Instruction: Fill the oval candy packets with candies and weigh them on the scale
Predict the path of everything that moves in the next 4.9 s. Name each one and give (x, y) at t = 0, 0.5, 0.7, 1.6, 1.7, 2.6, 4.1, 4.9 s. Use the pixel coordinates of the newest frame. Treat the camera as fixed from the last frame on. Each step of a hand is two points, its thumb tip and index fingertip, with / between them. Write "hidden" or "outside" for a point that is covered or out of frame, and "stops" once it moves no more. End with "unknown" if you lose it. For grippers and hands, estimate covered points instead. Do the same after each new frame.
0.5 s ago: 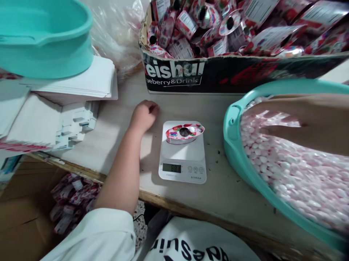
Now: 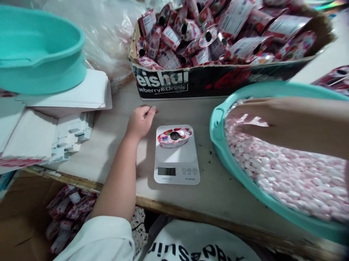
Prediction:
oval red and pink candy packet: (174, 137) (175, 137) (204, 119) outside outside hidden hidden hidden
oval red and pink candy packet: hidden hidden hidden hidden hidden (302, 59) (265, 110) (256, 116)
left hand: (154, 108)/(156, 114) (181, 143)/(188, 129) (223, 132)/(227, 108) unknown

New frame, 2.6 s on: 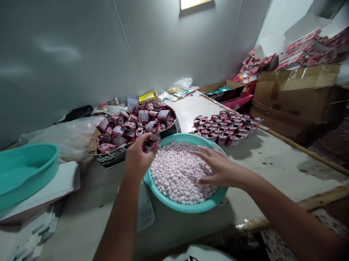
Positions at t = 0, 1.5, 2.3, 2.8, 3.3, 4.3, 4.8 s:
oval red and pink candy packet: (152, 141) (164, 156) (163, 160) (169, 160) (168, 159) (165, 161) (163, 158)
handful of pale pink candies: hidden hidden hidden (188, 156) (177, 145) (171, 143) (180, 157)
left hand: (155, 146)/(149, 135) (165, 162)/(165, 151) (166, 162)/(164, 152) (166, 165)/(168, 153) (166, 164)/(167, 152) (166, 163)/(166, 153) (165, 163)/(163, 153)
right hand: (201, 178)/(193, 155) (187, 171)/(182, 157) (193, 175)/(178, 162) (190, 165)/(184, 160) (176, 156)/(172, 151) (161, 148)/(162, 150) (182, 166)/(175, 157)

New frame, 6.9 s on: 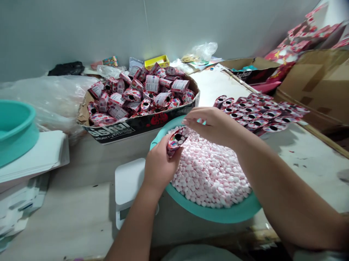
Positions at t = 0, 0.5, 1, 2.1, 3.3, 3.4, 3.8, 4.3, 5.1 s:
handful of pale pink candies: (191, 128) (194, 128) (191, 132) hidden (185, 132) (185, 133) (178, 130) hidden hidden
right hand: (184, 122)/(184, 128) (182, 133)/(184, 137) (175, 140)/(176, 138) unknown

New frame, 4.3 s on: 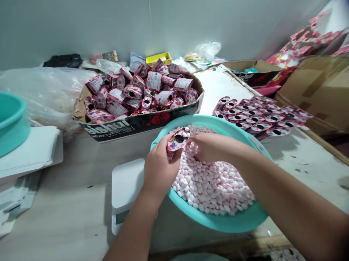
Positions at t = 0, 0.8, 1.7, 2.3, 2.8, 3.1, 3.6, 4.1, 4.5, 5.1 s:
oval red and pink candy packet: (177, 141) (184, 145) (179, 145) (178, 144) (173, 138) (174, 139) (176, 142) (177, 143) stops
right hand: (195, 152)/(193, 149) (185, 139)/(189, 137) (188, 137)/(187, 142) (186, 139)/(185, 138) (184, 123)/(180, 118) (191, 156)/(180, 143) (192, 136)/(192, 135) (181, 138)/(179, 137) (179, 140)/(176, 134) (180, 134)/(178, 135)

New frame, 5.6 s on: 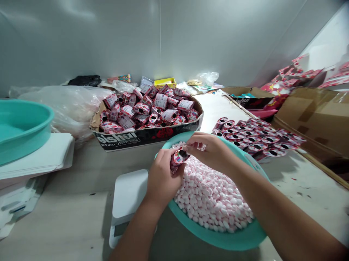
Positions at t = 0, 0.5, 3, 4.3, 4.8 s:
oval red and pink candy packet: (179, 157) (178, 159) (132, 186) stops
left hand: (180, 164)/(180, 151) (181, 163)/(180, 151) (109, 155)/(114, 161) (98, 152)/(98, 149) (113, 156)/(114, 160)
right hand: (184, 146)/(187, 151) (181, 148)/(182, 151) (184, 154)/(188, 148) (181, 164)/(191, 159) (135, 174)/(137, 175)

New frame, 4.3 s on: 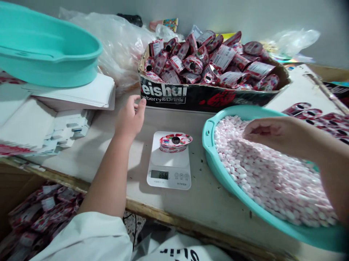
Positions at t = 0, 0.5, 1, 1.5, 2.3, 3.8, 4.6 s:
left hand: (144, 99)/(140, 98) (155, 110)/(152, 115) (158, 115)/(154, 113) (157, 115)/(153, 113) (159, 118)/(157, 120) (158, 119)/(157, 121) (159, 120)/(156, 122)
right hand: (239, 138)/(246, 138) (193, 128)/(194, 131) (185, 137)/(181, 138) (188, 131)/(184, 137) (197, 131)/(190, 139) (212, 120)/(201, 123) (231, 121)/(223, 122)

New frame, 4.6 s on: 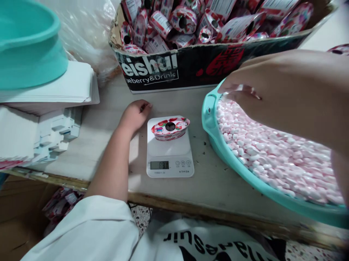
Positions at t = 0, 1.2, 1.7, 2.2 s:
oval red and pink candy packet: (170, 128) outside outside outside
oval red and pink candy packet: hidden (199, 33) outside (265, 98)
left hand: (151, 105)/(150, 109) (216, 35)/(207, 34) outside (259, 112)/(285, 86)
right hand: (237, 90)/(226, 93) outside (282, 149)/(267, 116) (291, 134)/(272, 122)

